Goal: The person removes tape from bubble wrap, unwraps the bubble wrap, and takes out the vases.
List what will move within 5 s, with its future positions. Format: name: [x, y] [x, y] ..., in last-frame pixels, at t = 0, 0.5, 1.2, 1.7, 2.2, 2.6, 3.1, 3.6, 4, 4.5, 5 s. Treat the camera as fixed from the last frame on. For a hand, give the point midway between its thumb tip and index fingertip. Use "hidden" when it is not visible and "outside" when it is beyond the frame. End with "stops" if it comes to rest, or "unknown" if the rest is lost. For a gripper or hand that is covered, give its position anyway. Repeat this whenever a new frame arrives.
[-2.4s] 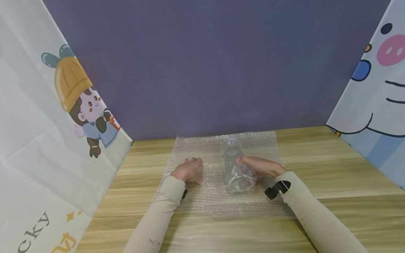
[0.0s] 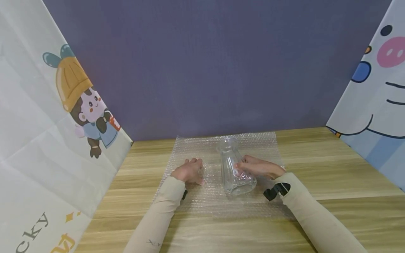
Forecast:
clear glass vase: [236, 169] [236, 168] [235, 168] [237, 167] [243, 159] [245, 155] [250, 149] [253, 145] [256, 144] [257, 142] [259, 142]
right hand: [241, 168] [241, 168] [241, 167] [243, 166] [248, 158] [248, 151] [252, 150] [255, 146] [256, 146] [258, 146] [259, 143]

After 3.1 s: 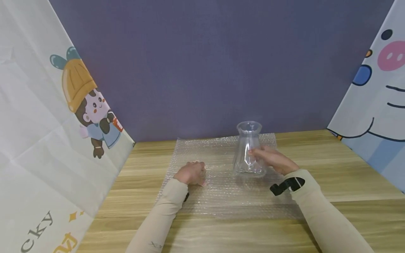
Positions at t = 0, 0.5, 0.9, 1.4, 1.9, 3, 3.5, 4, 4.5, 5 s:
clear glass vase: [249, 150] [253, 147] [255, 145] [257, 144] [258, 144] [266, 139] [271, 137] [277, 135] [282, 133] [286, 133]
right hand: [252, 151] [254, 148] [255, 147] [258, 148] [258, 144] [269, 135] [274, 134] [278, 135] [282, 135] [284, 134]

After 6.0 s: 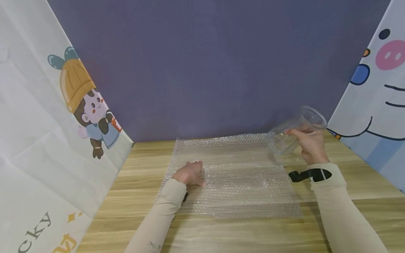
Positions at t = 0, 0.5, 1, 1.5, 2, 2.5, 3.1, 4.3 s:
clear glass vase: [296, 131] [298, 132] [301, 134] [304, 136] [304, 138] [304, 139] [302, 139] [295, 137]
right hand: [292, 132] [298, 127] [302, 127] [307, 128] [308, 129] [310, 130] [309, 131] [301, 131]

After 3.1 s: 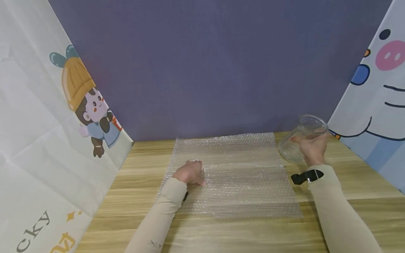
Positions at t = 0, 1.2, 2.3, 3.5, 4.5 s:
clear glass vase: [302, 139] [295, 137] stops
right hand: [309, 131] [301, 131] [301, 128] [308, 117] [246, 148]

